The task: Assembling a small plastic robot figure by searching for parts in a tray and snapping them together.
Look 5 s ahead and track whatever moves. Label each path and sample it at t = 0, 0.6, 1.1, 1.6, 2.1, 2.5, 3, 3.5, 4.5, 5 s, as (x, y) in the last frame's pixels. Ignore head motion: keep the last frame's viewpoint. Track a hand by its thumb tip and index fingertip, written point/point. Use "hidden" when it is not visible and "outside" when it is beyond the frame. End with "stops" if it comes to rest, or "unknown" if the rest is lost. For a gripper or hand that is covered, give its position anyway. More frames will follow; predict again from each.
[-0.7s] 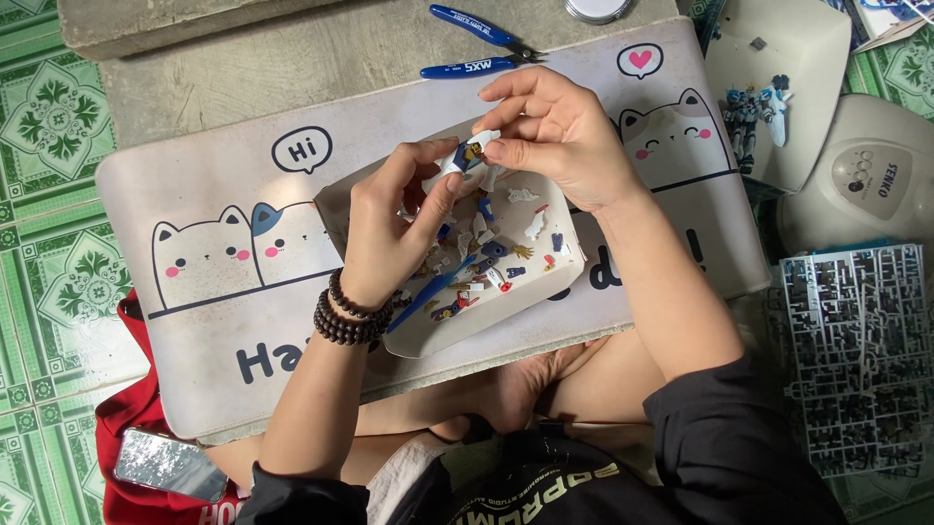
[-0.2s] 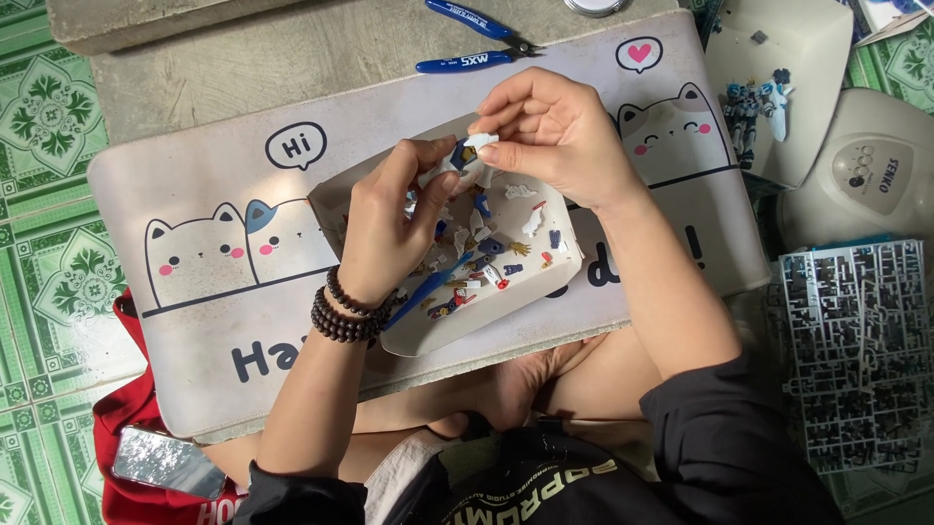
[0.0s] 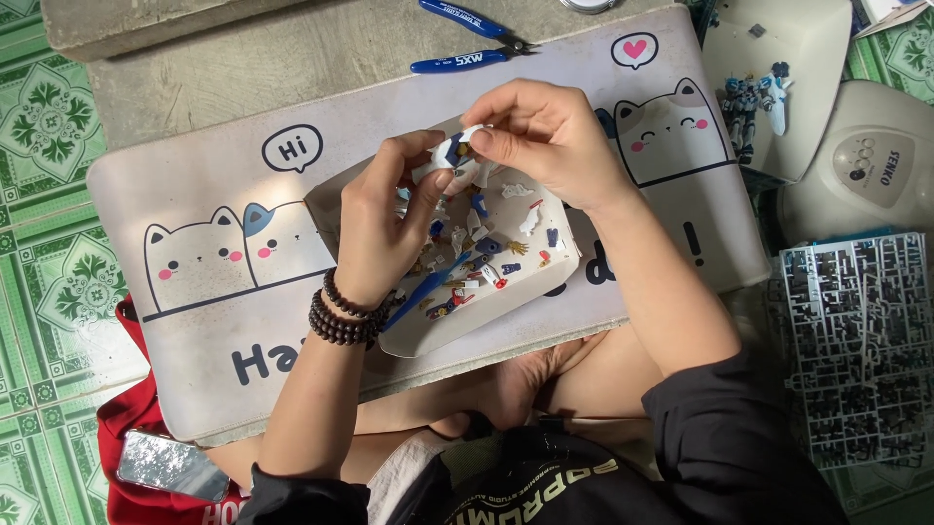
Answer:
white, navy and gold robot limb: (448, 155) (449, 161) (448, 163) (458, 163) (448, 158) (447, 163) (440, 173) (438, 173) (440, 162) (441, 171)
small white armor piece: (474, 136) (472, 145) (474, 147) (478, 152) (509, 110) (482, 143) (466, 165) (459, 170) (468, 145) (469, 157)
left hand: (450, 178)/(437, 144) (446, 169)/(452, 128) (447, 170)/(449, 128) (458, 179)/(456, 133) (435, 167)/(447, 145) (434, 170)/(448, 150) (444, 181)/(431, 161) (446, 180)/(433, 169) (413, 160)/(439, 145) (450, 178)/(444, 175)
right hand: (476, 151)/(469, 122) (468, 150)/(452, 131) (481, 158)/(467, 127) (481, 142)/(469, 141) (516, 107)/(499, 90) (484, 157)/(471, 133) (479, 168)/(473, 168) (470, 168)/(467, 176) (472, 162)/(459, 139) (468, 165)/(465, 154)

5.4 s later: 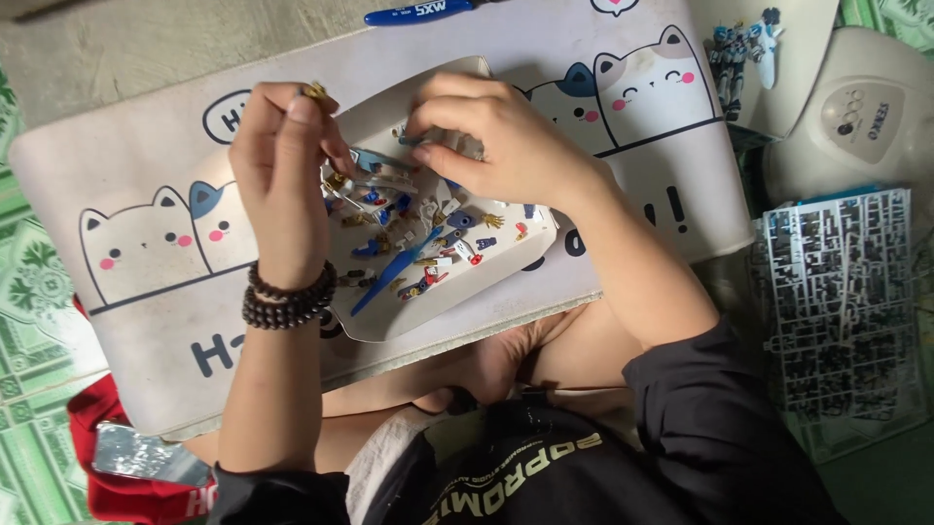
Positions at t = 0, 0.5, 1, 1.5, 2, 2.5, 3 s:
white, navy and gold robot limb: (314, 99) (271, 114) (327, 100) (362, 126) (381, 124) (353, 104) (231, 86)
small white armor shell: hidden hidden (422, 170) (413, 86) (413, 104) (458, 48) hidden
left hand: (305, 109)/(319, 108) (255, 109)/(279, 105) (313, 108)/(331, 109) (387, 136)/(377, 114) (408, 132)/(394, 121) (368, 118)/(363, 101) (214, 98)/(233, 89)
right hand: (427, 155)/(418, 139) (445, 200)/(437, 189) (443, 168)/(427, 156) (426, 100)/(414, 79) (421, 97)/(401, 91) (463, 58)/(449, 47) (409, 211)/(387, 189)

